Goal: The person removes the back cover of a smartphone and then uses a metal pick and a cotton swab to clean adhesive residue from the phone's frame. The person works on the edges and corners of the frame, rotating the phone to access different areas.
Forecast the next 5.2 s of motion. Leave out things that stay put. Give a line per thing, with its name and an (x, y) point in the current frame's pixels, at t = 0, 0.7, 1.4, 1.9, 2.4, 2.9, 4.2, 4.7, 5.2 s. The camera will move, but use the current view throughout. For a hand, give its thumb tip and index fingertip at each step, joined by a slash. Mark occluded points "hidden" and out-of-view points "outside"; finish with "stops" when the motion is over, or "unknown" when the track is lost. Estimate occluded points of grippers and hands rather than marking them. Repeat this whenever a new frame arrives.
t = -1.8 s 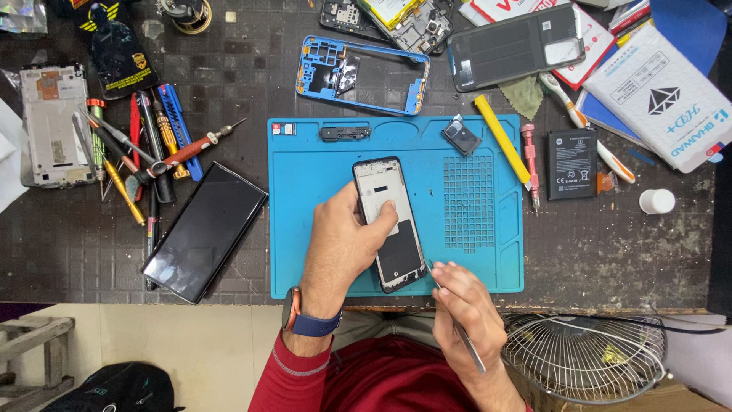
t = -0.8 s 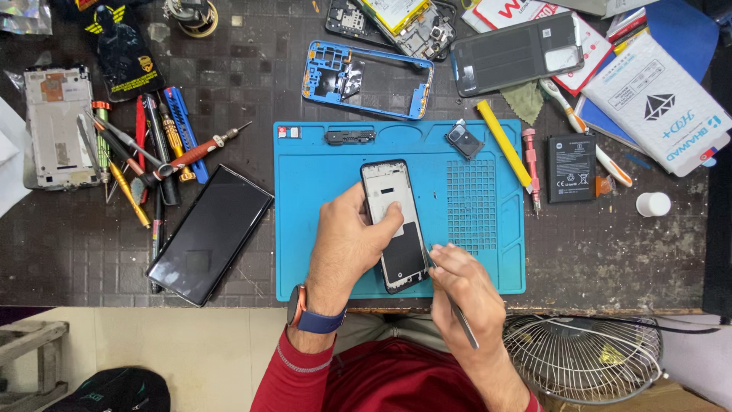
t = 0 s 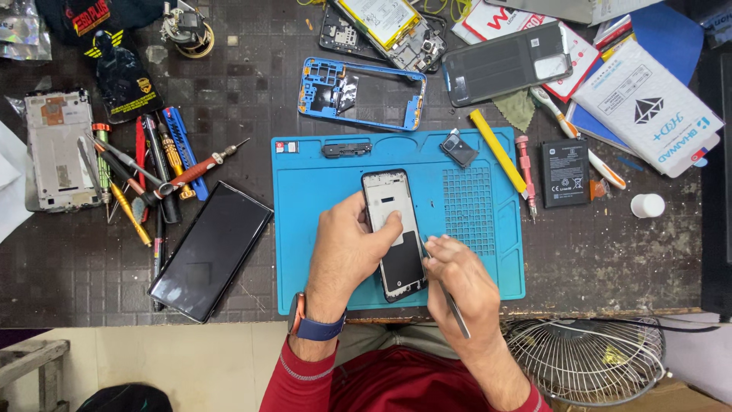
black and silver smartphone frame: (395, 236) (395, 236) (395, 237) (396, 237) (396, 236) (397, 264) (399, 272) stops
metal tweezers-style pick: (447, 294) (443, 250) (441, 245) (437, 227) (438, 241) (478, 235) (441, 287) (442, 283) (435, 274)
left hand: (398, 214)/(392, 205) (399, 214)/(391, 205) (397, 216)/(388, 206) (397, 215)/(389, 203) (398, 216)/(387, 205) (397, 226)/(389, 196) (396, 231)/(385, 211) stops
right hand: (432, 265)/(433, 262) (429, 236)/(428, 229) (423, 224)/(425, 218) (422, 211)/(424, 206) (422, 220)/(425, 217) (447, 230)/(456, 224) (428, 274)/(431, 268) (433, 273)/(431, 263) (430, 269)/(428, 255)

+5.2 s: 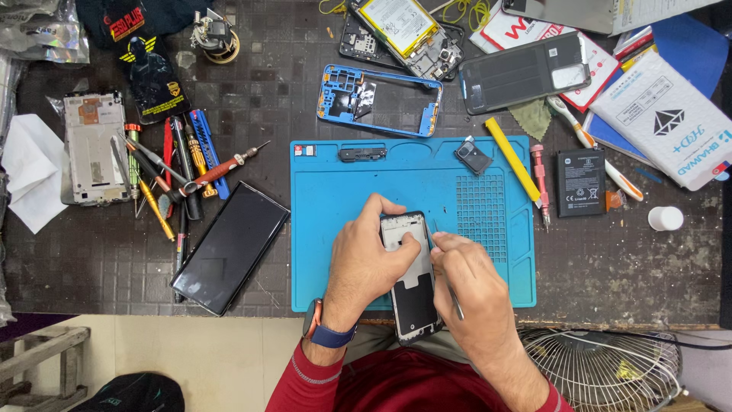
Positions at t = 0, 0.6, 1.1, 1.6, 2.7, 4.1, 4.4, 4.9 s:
metal tweezers-style pick: (447, 279) (448, 274) (457, 280) (454, 271) (457, 280) (446, 215) (474, 200) (446, 215)
right hand: (442, 274)/(440, 260) (439, 269)/(440, 255) (443, 270)/(441, 253) (445, 266)/(444, 253) (441, 269)/(443, 256) (435, 215)/(445, 216) (465, 198)/(467, 215) (425, 221)/(436, 217)

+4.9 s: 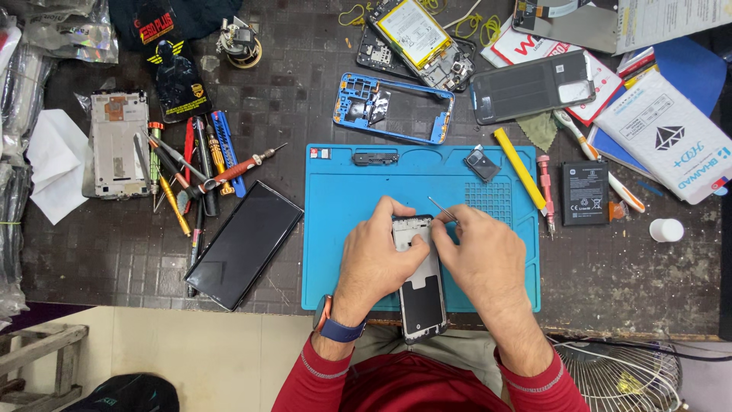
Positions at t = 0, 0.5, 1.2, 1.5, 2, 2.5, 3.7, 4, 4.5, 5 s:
black and silver smartphone frame: (420, 278) (420, 278) (419, 278) (420, 277) (419, 277) (418, 280) (393, 270) (392, 269) stops
metal tweezers-style pick: (455, 221) (451, 216) (494, 189) (473, 215) (455, 214) (451, 219) (513, 266) (498, 302) (489, 295) (488, 299)
left hand: (421, 237)/(406, 215) (422, 238)/(406, 215) (418, 238)/(406, 215) (420, 237)/(407, 215) (421, 238)/(407, 215) (423, 240)/(410, 211) (439, 294)/(422, 219) (438, 283)/(418, 222) stops
right hand: (435, 226)/(445, 222) (434, 221)/(448, 222) (490, 192)/(486, 210) (451, 217)/(454, 211) (439, 217)/(446, 212) (431, 218)/(432, 212) (497, 264)/(490, 249) (485, 294)/(488, 284) (473, 286)/(487, 279) (474, 290)/(488, 289)

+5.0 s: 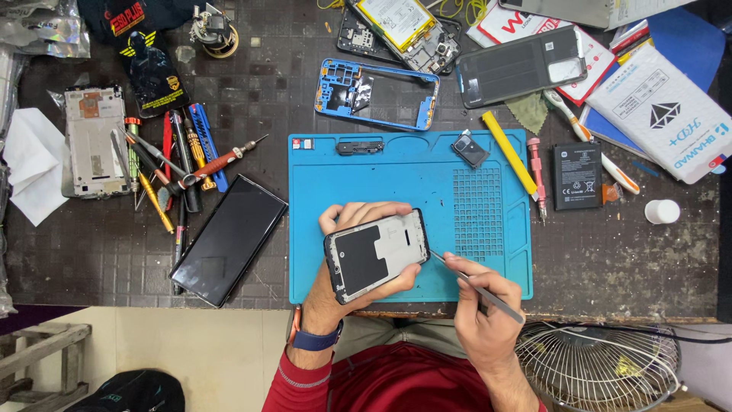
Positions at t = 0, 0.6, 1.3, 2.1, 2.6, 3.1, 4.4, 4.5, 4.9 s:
metal tweezers-style pick: (477, 287) (477, 286) (469, 298) (467, 293) (465, 267) (466, 249) (475, 262) (472, 244) (482, 270)
right hand: (463, 279)/(477, 278) (462, 278)/(478, 277) (448, 281)/(456, 275) (445, 272)/(444, 265) (443, 253)/(443, 245) (442, 242)/(441, 233) (447, 254)/(445, 243) (444, 240)/(441, 229) (452, 266)/(449, 255)

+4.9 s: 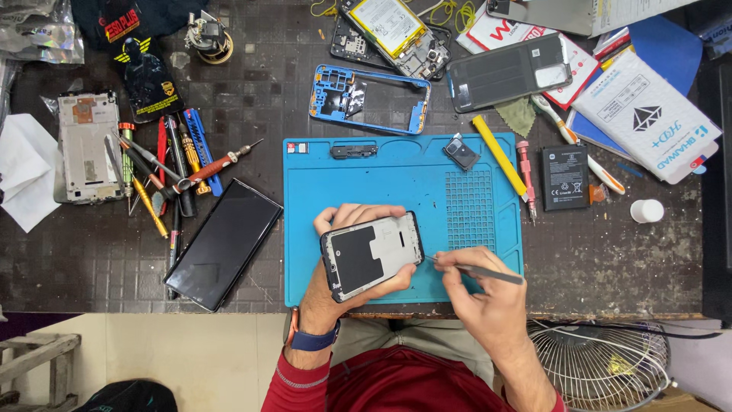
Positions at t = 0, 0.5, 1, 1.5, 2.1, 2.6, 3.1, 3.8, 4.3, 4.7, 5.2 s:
metal tweezers-style pick: (476, 270) (478, 251) (466, 258) (467, 258) (464, 245) (470, 242) (465, 242) (467, 238) (468, 244) (465, 247) (462, 243)
right hand: (447, 266)/(444, 256) (449, 257)/(456, 245) (443, 254)/(446, 249) (441, 249)/(441, 245) (441, 243)/(441, 238) (440, 237)/(441, 233) (436, 233)/(438, 230) (434, 228)/(435, 223) (438, 240)/(436, 233) (437, 249)/(436, 241) (435, 245)/(433, 236)

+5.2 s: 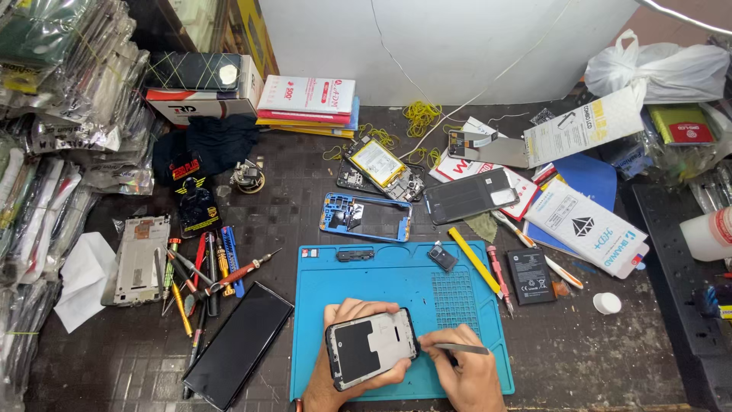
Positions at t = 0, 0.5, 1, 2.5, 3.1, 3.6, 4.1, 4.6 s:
black and silver smartphone frame: (372, 348) (379, 353) (374, 346) (386, 323) stops
metal tweezers-style pick: (454, 347) (440, 322) (448, 334) (468, 359) (459, 375) (452, 403) (455, 403) (472, 389)
left hand: (406, 368)/(394, 313) (412, 375)/(399, 319) (406, 376)/(400, 330) (396, 326)/(387, 334) (396, 327)/(387, 340) (396, 325)/(379, 342) stops
right hand: (429, 349)/(427, 340) (421, 322)/(419, 315) (415, 325)/(421, 326) (447, 364)/(452, 355) (439, 374)/(443, 364) (430, 381)/(433, 370) (432, 385)/(433, 375) (440, 375)/(444, 368)

